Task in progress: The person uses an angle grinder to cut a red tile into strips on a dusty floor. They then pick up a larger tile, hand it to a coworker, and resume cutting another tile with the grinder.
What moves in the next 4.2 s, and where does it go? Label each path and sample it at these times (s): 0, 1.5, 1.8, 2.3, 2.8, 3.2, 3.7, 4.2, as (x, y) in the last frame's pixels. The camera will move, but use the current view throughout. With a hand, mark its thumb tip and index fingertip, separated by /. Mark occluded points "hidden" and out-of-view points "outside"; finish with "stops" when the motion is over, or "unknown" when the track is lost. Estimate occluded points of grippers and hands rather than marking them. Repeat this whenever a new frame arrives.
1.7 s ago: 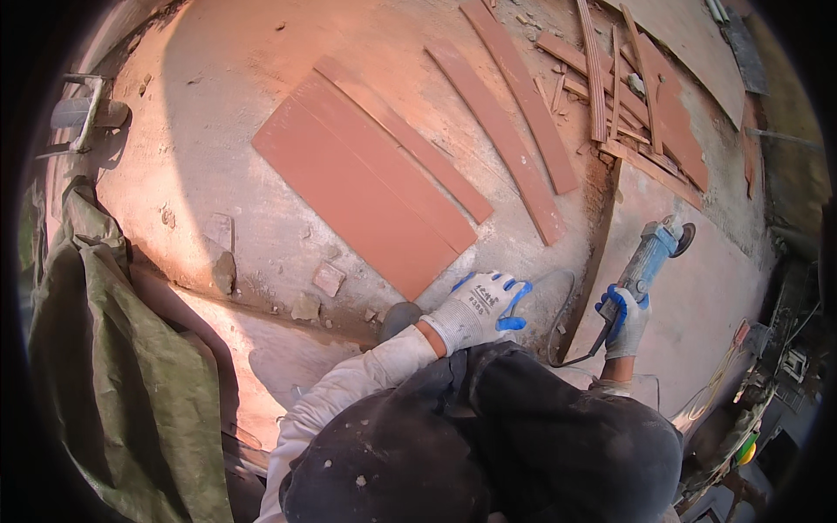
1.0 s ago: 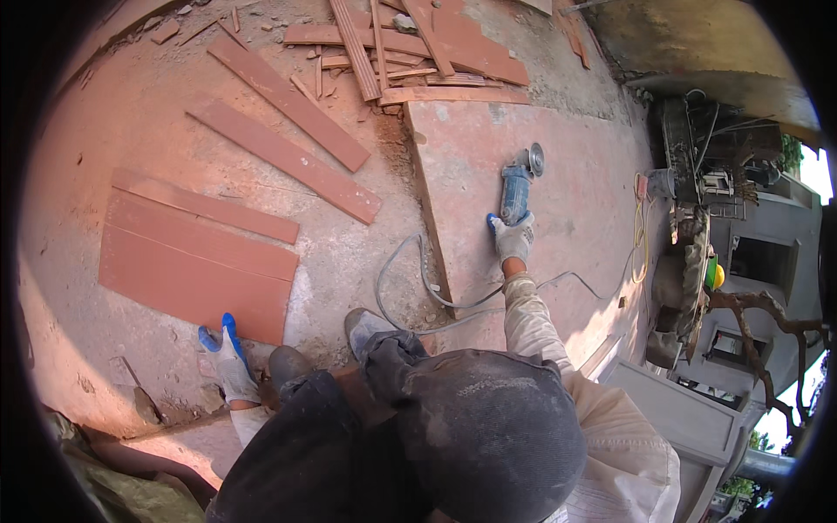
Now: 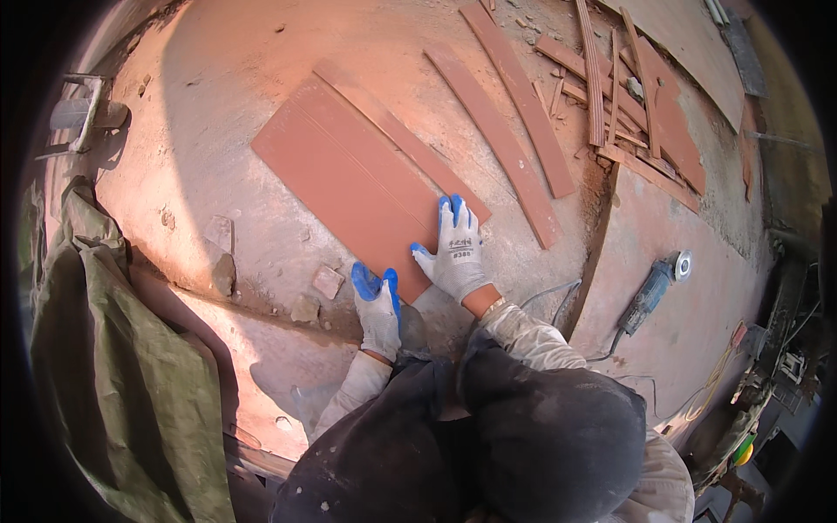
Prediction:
rectangular red tile: (353, 183) (406, 135) (448, 119) (501, 114) (559, 132) (582, 145) (536, 140) (450, 144)
narrow red tile strip: (497, 140) (497, 140) (497, 140) (497, 140) (497, 140) (483, 146) (403, 146) (359, 93)
left hand: (389, 269)/(362, 256) (414, 190)/(399, 177) (452, 156)/(435, 156) (454, 159)/(432, 135) (480, 174)/(470, 136) (487, 190)/(510, 164) (410, 196)/(430, 153) (395, 185)/(353, 146)
right hand: (418, 247)/(447, 200) (479, 174)/(506, 187) (508, 142)/(524, 150) (553, 152)/(553, 157) (594, 193)/(586, 199) (612, 216)/(600, 218) (577, 208)/(570, 212) (504, 193)/(508, 198)

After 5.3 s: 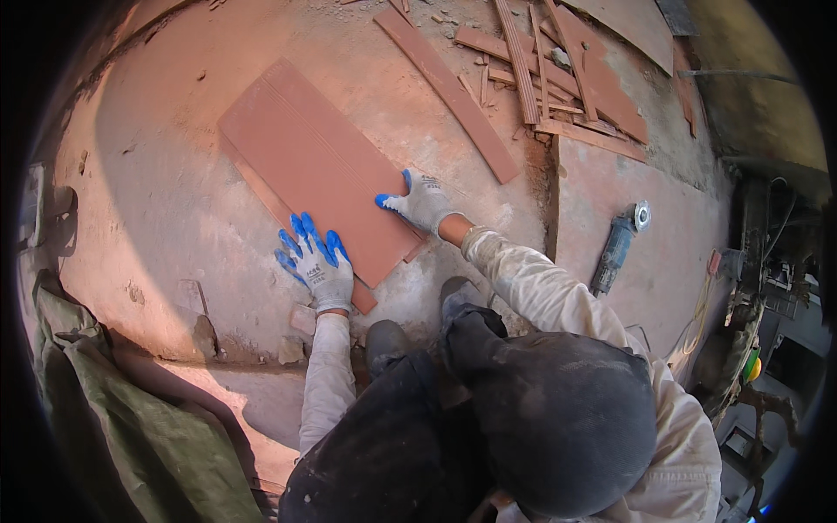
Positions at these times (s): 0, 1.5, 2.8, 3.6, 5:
left hand: (330, 233)/(302, 213) (317, 168)/(301, 149) (332, 167)/(304, 139) (333, 168)/(307, 141) (353, 200)/(310, 183)
right hand: (380, 201)/(403, 182) (355, 137)/(347, 107) (263, 30)/outside (288, 49)/(278, 20) (391, 234)/(393, 204)

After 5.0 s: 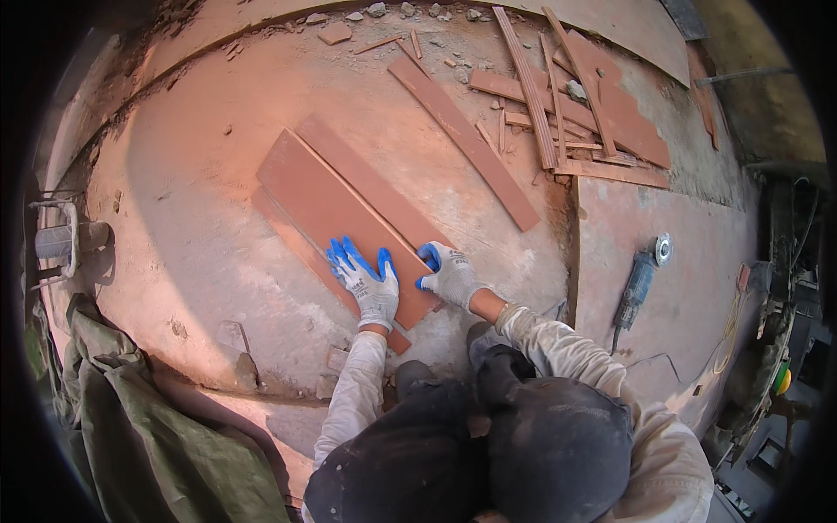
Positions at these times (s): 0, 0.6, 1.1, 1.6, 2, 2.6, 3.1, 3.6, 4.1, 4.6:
rectangular red tile: (343, 220) (325, 250) (320, 301) (316, 308) (316, 310) (345, 306) (383, 292) (385, 281) (388, 271) (390, 267)
left hand: (383, 251)/(341, 236) (321, 275)/(353, 251) (295, 312)/(329, 286) (277, 318)/(303, 293) (266, 320)/(293, 294) (299, 332)/(327, 301) (389, 342)/(411, 322) (399, 338)/(411, 320) (416, 332)/(425, 316) (414, 329)/(425, 313)
right hand: (420, 283)/(421, 253) (372, 305)/(369, 275) (351, 328)/(346, 309) (371, 382)/(336, 299) (375, 377)/(341, 291) (393, 255)/(362, 276) (437, 254)/(408, 286) (445, 278)/(418, 300) (447, 288)/(442, 280) (453, 273)/(450, 282)

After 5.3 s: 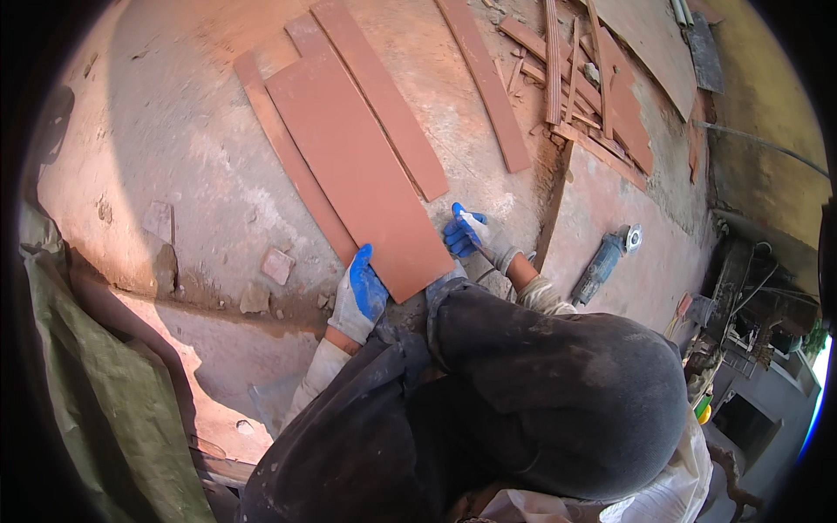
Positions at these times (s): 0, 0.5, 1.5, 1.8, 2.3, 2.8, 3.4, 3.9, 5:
right hand: (456, 204)/(447, 229) (420, 211)/(427, 223) (691, 305)/(656, 253) (705, 455)/(698, 407) (782, 445)/(799, 407) unknown

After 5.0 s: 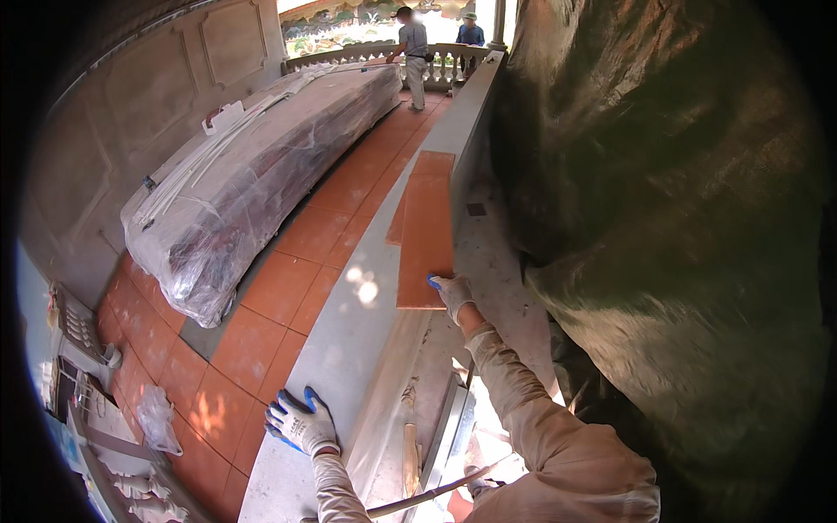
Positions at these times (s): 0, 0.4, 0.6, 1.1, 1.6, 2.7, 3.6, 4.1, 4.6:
rectangular red tile: (426, 230) (421, 232) (421, 232) (416, 212) (417, 204) (421, 197) stops
right hand: (428, 276)/(434, 274) (412, 296)/(434, 263) (403, 304)/(429, 264) (392, 273)/(421, 237) (386, 260)/(422, 230) (398, 249)/(420, 228) (376, 267)/(388, 253) stops

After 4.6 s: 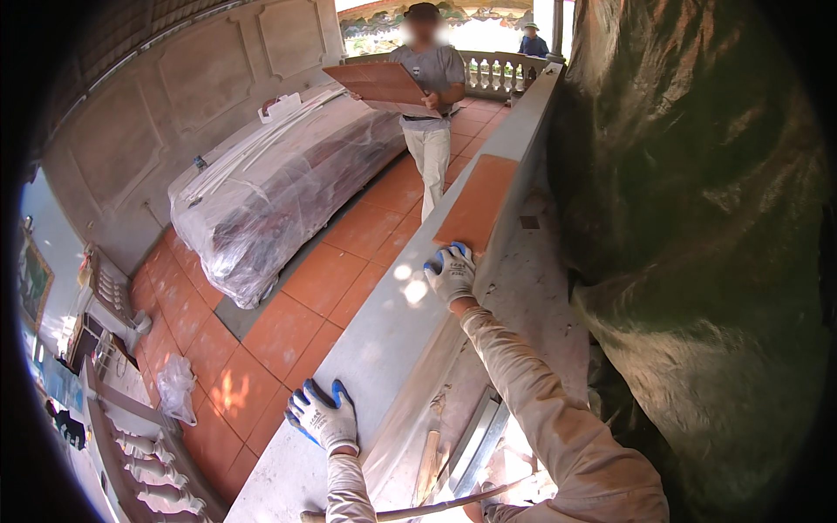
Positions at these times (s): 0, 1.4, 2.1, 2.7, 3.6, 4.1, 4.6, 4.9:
wooden-handled shovel: (432, 507) (432, 507) (432, 507) (432, 507) outside outside outside outside
large square red tile: (383, 89) (383, 89) (383, 89) (336, 395) stops
left hand: (336, 387)/(305, 383) (339, 390)/(336, 401) (397, 416)/(379, 411) outside outside outside outside/(350, 522) outside
right hand: (426, 266)/(439, 256) (435, 263)/(445, 254) (441, 267)/(439, 262) (472, 366)/(461, 366) (461, 399)/(455, 390) stops

